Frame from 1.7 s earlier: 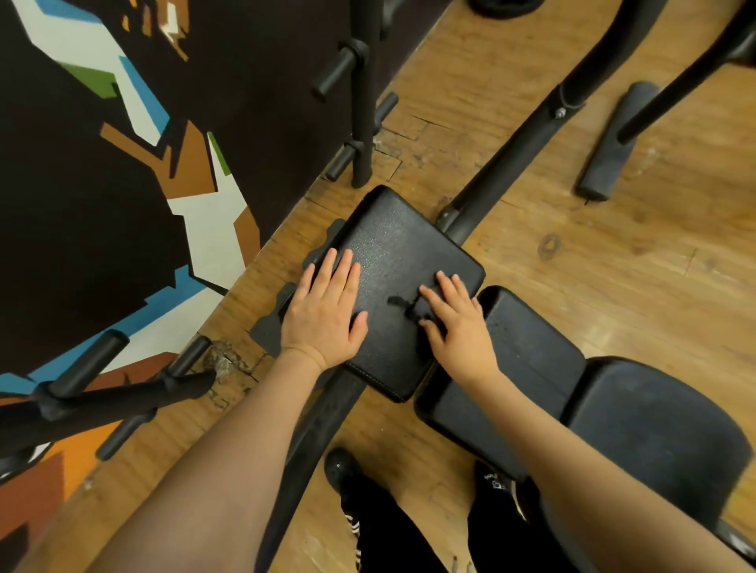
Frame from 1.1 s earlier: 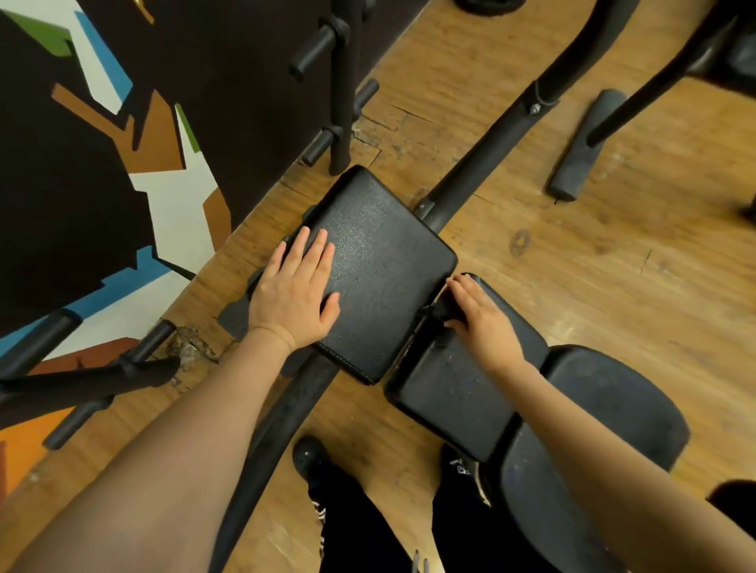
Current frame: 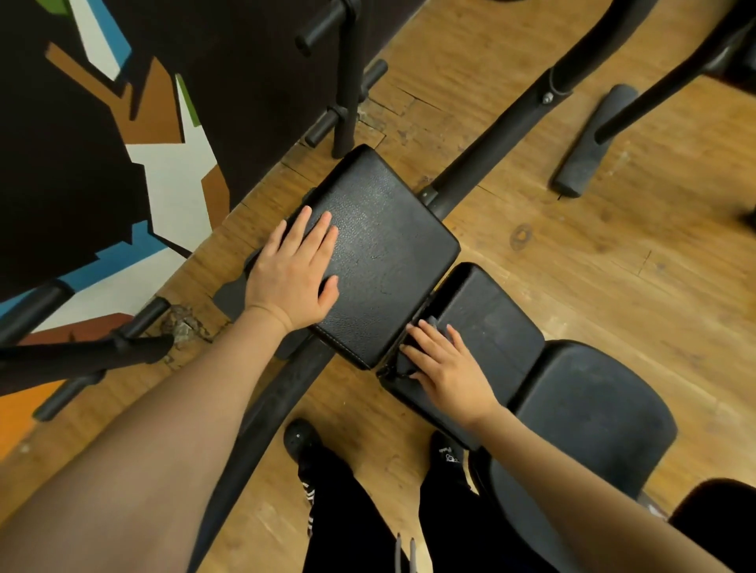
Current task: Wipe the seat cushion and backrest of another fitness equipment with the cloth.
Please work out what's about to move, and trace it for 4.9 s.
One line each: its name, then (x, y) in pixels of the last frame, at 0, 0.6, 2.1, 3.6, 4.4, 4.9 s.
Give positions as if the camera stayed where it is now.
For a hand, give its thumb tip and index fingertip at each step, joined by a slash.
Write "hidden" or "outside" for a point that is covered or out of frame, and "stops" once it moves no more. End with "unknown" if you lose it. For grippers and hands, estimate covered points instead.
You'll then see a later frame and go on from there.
small dark gray cloth: (419, 340) (425, 333) (403, 360) (451, 324) (425, 381) (447, 373)
left hand: (333, 276)/(326, 233) (330, 275)/(323, 232) (329, 273)/(325, 232) (340, 281)/(340, 238) (336, 286)/(345, 241) (354, 315)/(364, 267)
right hand: (413, 369)/(406, 345) (420, 356)/(420, 337) (378, 386)/(380, 371) (442, 349)/(444, 320) (410, 403)/(413, 373) (437, 392)/(441, 366)

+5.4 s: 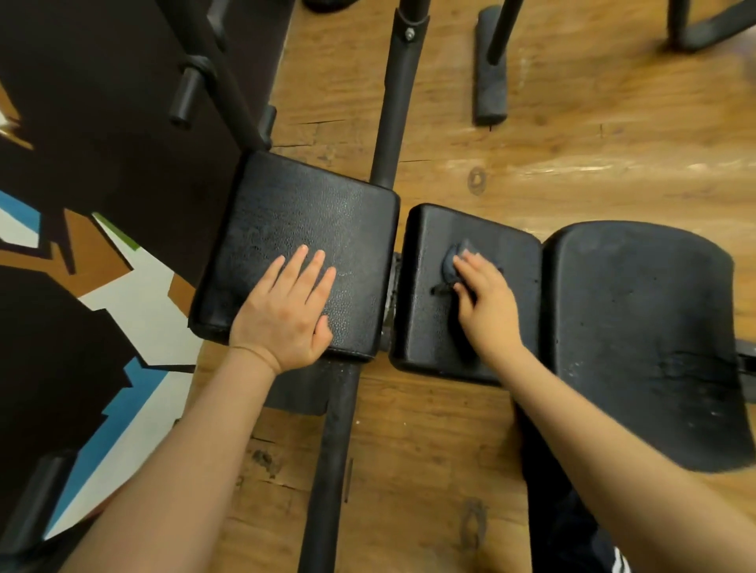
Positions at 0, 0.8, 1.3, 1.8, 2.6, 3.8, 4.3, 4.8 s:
small dark gray cloth: (458, 263) (472, 343) (443, 350) (487, 246) (497, 345) (461, 238) (414, 335) (424, 282)
right hand: (461, 288)/(456, 262) (470, 366)/(465, 337) (441, 376)/(430, 347) (495, 262)/(489, 236) (498, 365)/(492, 336) (464, 251)/(464, 222) (415, 364)/(399, 337) (426, 301)/(415, 278)

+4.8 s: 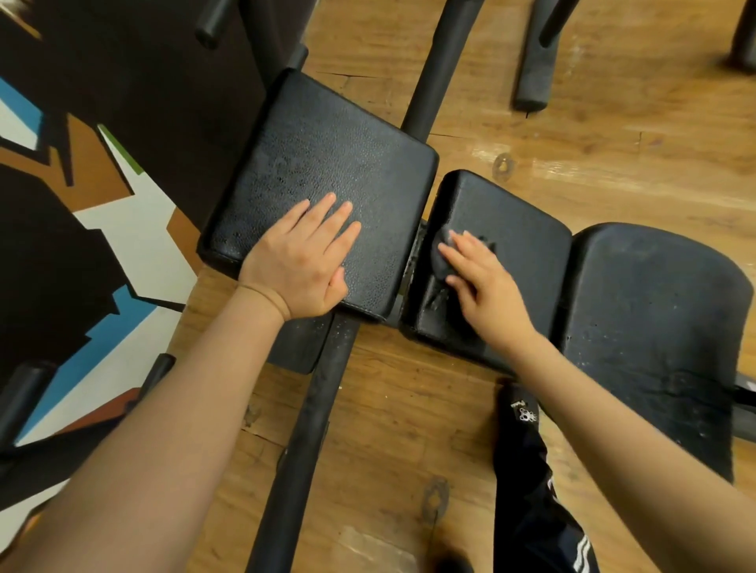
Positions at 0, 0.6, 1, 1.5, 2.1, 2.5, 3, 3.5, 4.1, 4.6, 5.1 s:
small dark gray cloth: (450, 254) (546, 224) (478, 180) (538, 219) (558, 229) (467, 178) (435, 260) (436, 264) (421, 315) (453, 330) (438, 325)
right hand: (449, 274)/(441, 248) (537, 226)/(535, 202) (474, 180)/(471, 168) (528, 203)/(523, 202) (552, 223)/(551, 213) (457, 173)/(451, 161) (416, 297)/(411, 288) (424, 293)/(415, 272) (414, 346)/(399, 324) (450, 352)/(443, 321) (432, 346)/(421, 315)

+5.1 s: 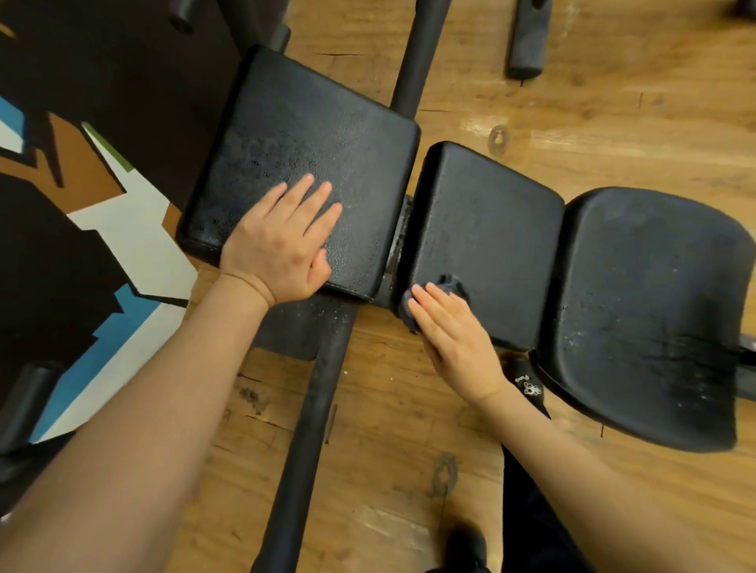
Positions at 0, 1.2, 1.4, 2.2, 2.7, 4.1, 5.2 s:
small dark gray cloth: (428, 301) (487, 310) (407, 295) (564, 308) (563, 213) (444, 273) (427, 221)
right hand: (423, 323)/(410, 293) (480, 326)/(481, 297) (389, 322)/(383, 288) (555, 315)/(570, 288) (556, 213)/(575, 201) (440, 293)/(440, 261) (412, 254)/(409, 241)

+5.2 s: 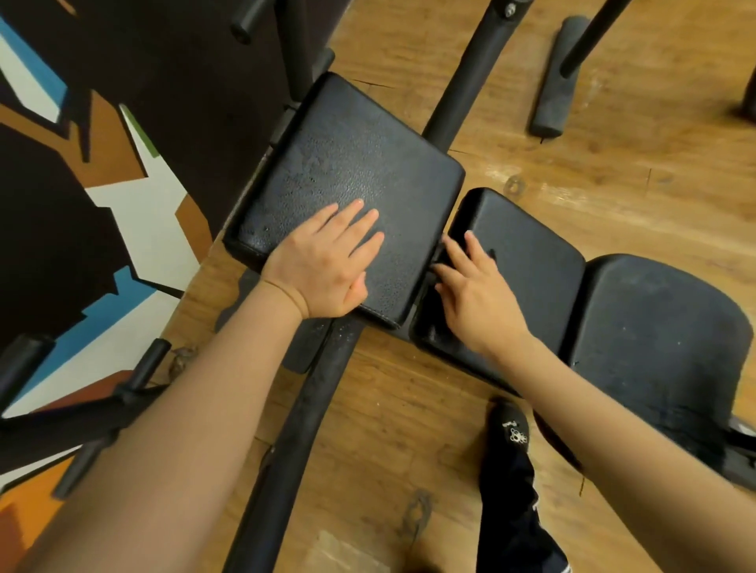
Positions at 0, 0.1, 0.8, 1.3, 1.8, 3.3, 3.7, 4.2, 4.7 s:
small dark gray cloth: (461, 260) (462, 257) (479, 312) (541, 347) (492, 341) (599, 330) (592, 339) (582, 380) (597, 326)
left hand: (359, 266)/(370, 232) (360, 266)/(370, 232) (360, 268)/(369, 236) (360, 266)/(368, 233) (359, 266)/(364, 232) (486, 318)/(481, 281) stops
right hand: (443, 288)/(439, 276) (446, 284)/(441, 273) (475, 333)/(473, 300) (531, 362)/(536, 338) (482, 363)/(480, 331) (580, 364)/(560, 338) (593, 369)/(568, 337) (569, 413)/(571, 369) (591, 351)/(587, 314)

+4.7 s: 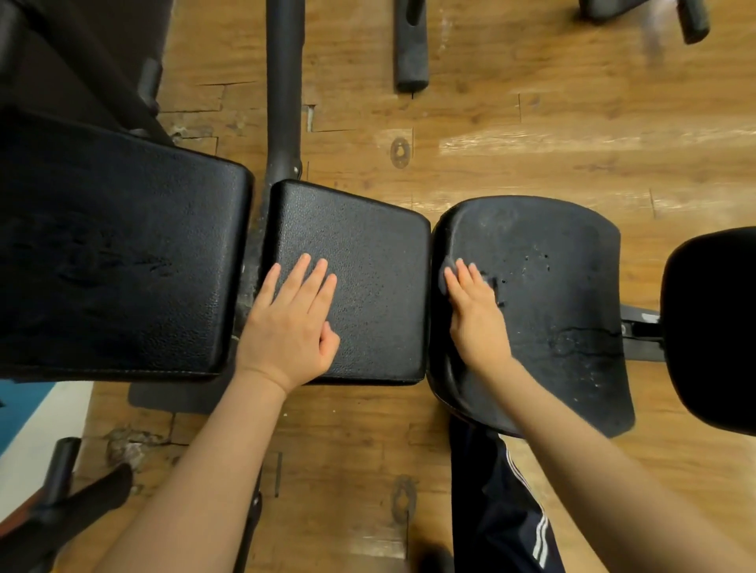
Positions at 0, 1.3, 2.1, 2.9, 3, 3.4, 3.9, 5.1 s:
small dark gray cloth: (462, 281) (488, 201) (499, 373) (512, 206) (513, 211) (514, 346) (509, 324) (537, 232)
right hand: (463, 308)/(451, 272) (481, 214)/(488, 188) (486, 395)/(487, 368) (502, 216)/(513, 191) (501, 229)/(512, 202) (504, 367)/(511, 335) (500, 342)/(507, 311) (531, 248)/(534, 221)

